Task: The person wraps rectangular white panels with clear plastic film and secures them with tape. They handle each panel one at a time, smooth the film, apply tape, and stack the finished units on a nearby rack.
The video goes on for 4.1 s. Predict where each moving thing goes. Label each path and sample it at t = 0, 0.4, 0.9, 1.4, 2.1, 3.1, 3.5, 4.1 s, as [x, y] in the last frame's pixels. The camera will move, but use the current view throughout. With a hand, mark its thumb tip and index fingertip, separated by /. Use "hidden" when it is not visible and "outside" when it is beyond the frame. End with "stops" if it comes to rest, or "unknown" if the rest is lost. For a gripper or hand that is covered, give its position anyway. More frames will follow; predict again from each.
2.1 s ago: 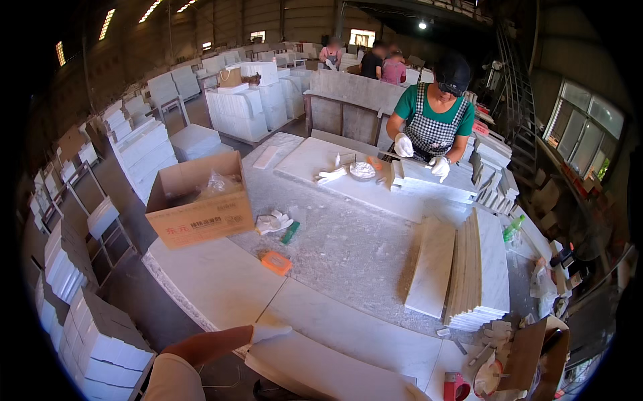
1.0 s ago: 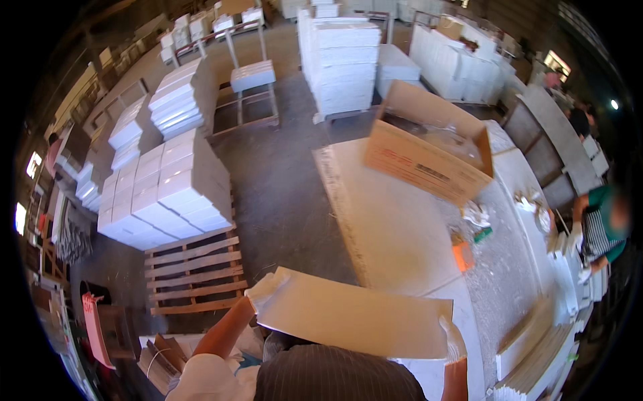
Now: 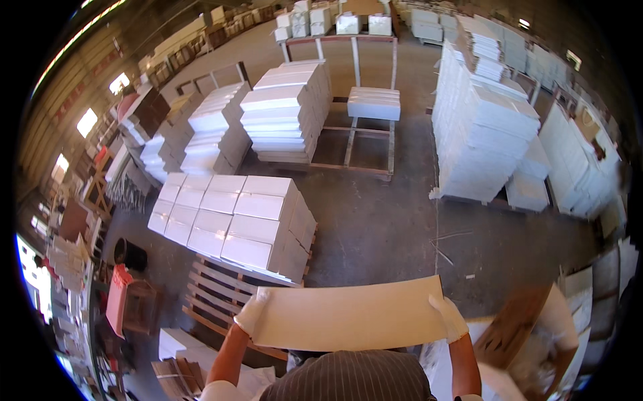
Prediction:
long white carton: [347, 316] [359, 242] [366, 168] [386, 115] [392, 102] [371, 121] stops
left hand: [265, 291]/[278, 295] [288, 223]/[297, 230] [315, 156]/[316, 158] [336, 107]/[339, 112] [352, 90]/[356, 95] [341, 115]/[337, 119] [340, 121]/[339, 128] [338, 119]/[344, 123]
right hand: [432, 297]/[424, 295] [434, 223]/[427, 229] [436, 165]/[429, 173] [436, 111]/[431, 118] [437, 104]/[434, 112] [403, 117]/[399, 124] [402, 119]/[398, 124] [407, 123]/[402, 129]

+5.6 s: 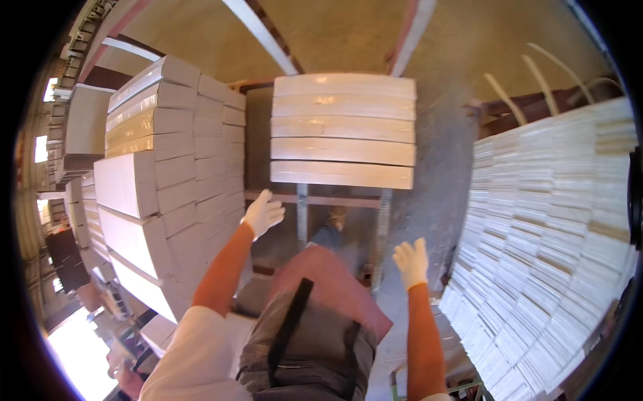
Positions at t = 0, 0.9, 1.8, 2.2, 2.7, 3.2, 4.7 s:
left hand: [264, 192]/[274, 197] [306, 257]/[301, 252] [384, 396]/[386, 384] [427, 369]/[424, 364] [401, 400]/[402, 394] outside outside
right hand: [420, 240]/[411, 238] [404, 375]/[402, 371] [371, 387]/[371, 380] outside/[329, 395] outside outside outside

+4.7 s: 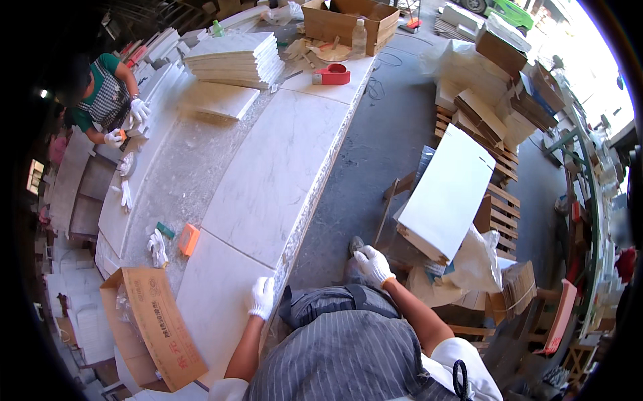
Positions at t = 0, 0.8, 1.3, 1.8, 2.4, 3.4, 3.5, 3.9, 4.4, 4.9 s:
white marble panel: [217, 99] [217, 99] [217, 99] [217, 99] [217, 99] [218, 104] [221, 106] [241, 131] [280, 152] [278, 159]
left hand: [271, 280]/[270, 282] [264, 290]/[262, 302] [273, 296]/[269, 298] [269, 264]/[270, 270] [258, 129]/[261, 136] [227, 129]/[231, 135] [228, 132]/[234, 136] [249, 175]/[253, 190] [270, 218]/[269, 221] [245, 225]/[244, 236]
right hand: [358, 253]/[360, 255] [397, 231]/[400, 225] [380, 246]/[384, 247] [351, 134]/[349, 135] [262, 103]/[263, 94] [256, 106]/[255, 104] [254, 105]/[255, 106] [258, 123]/[256, 136] [304, 148]/[303, 162] [303, 153]/[311, 165]

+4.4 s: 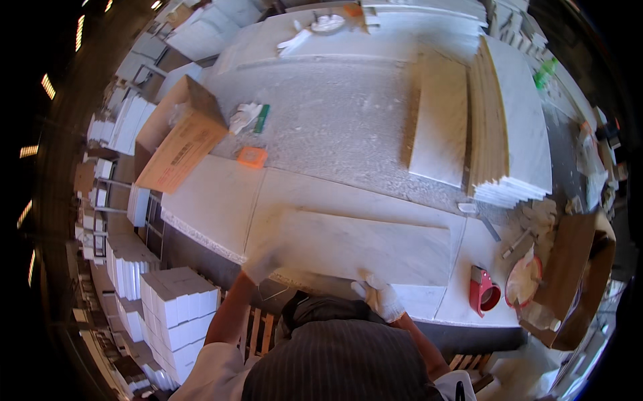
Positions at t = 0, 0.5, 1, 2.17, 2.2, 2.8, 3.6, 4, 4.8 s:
open printed cardboard box: [179, 135] [179, 135] [179, 135] [188, 189] [189, 193] [191, 200] [188, 161] stops
clear plastic film sheet: hidden hidden hidden hidden hidden [179, 176] [169, 153] [146, 152] [170, 146]
left hand: [283, 250]/[287, 245] [278, 219]/[272, 217] [304, 244]/[300, 235] [173, 152]/[169, 151] [171, 150]/[165, 150] [179, 133]/[180, 138] [163, 141]/[164, 141] [132, 114]/[131, 114] [166, 150]/[157, 164]
right hand: [370, 276]/[361, 269] [370, 270]/[362, 276] [401, 252]/[396, 253] [419, 252]/[410, 255] [419, 252]/[411, 255] [417, 251]/[409, 257] [414, 251]/[407, 254] stops

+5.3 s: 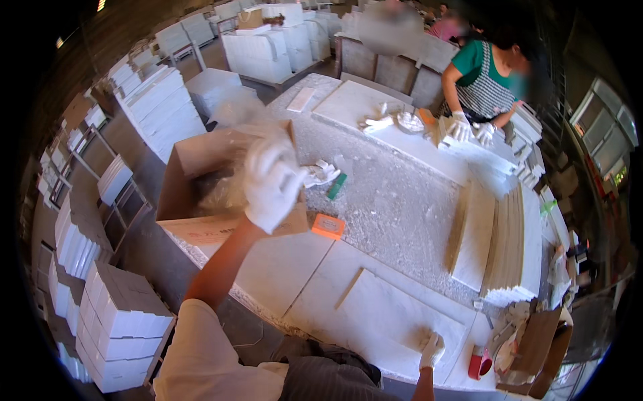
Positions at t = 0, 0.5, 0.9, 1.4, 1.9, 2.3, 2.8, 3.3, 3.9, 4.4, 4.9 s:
clear plastic film sheet: [246, 140] [334, 242] [399, 307] [391, 322] [393, 327] [397, 331] [398, 330] [388, 334] [390, 337] [389, 342] [394, 337]
left hand: [302, 171]/[291, 169] [398, 304]/[395, 299] [414, 351]/[422, 347] [414, 372]/[416, 367] [414, 344]/[418, 336] [418, 359]/[423, 342] [406, 363]/[420, 350] [393, 394]/[398, 392] [345, 313]/[333, 312] [320, 315]/[312, 316] [382, 335]/[389, 321]
right hand: [436, 333]/[428, 335] [426, 333]/[422, 332] [436, 344]/[438, 330] [432, 340]/[439, 329] [423, 354]/[415, 355] [454, 380]/[452, 378] [427, 357]/[440, 345] [427, 354]/[436, 345] stops

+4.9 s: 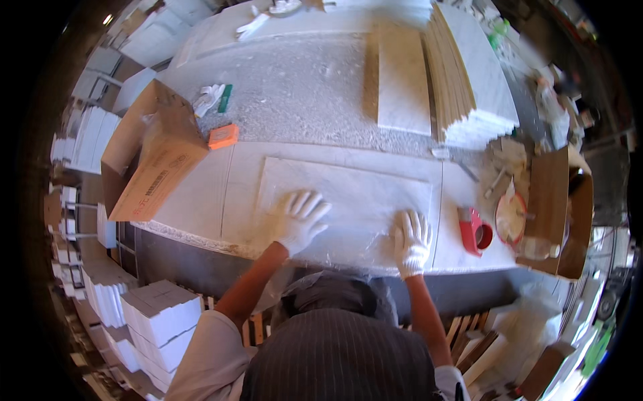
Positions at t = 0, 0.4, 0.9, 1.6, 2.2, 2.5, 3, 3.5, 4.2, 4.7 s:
clear plastic film sheet: [340, 223] [326, 227] [330, 225] [334, 218] [340, 221] [345, 220] [345, 221] [350, 221] [352, 218] [356, 217]
left hand: [324, 225]/[325, 205] [265, 226]/[256, 210] [282, 288]/[292, 278] [279, 198]/[271, 186] [275, 199]/[266, 188] [277, 200]/[267, 188] [276, 204]/[270, 195] [302, 203]/[296, 190] [391, 240]/[405, 222] [384, 221]/[390, 205]
right hand: [398, 231]/[404, 214] [396, 229]/[402, 213] [401, 232]/[407, 216] [399, 234]/[405, 217] [401, 238]/[409, 217] [408, 232]/[414, 213] [413, 230]/[420, 214] [414, 231]/[420, 215] [423, 233]/[428, 219] [422, 234]/[429, 221]

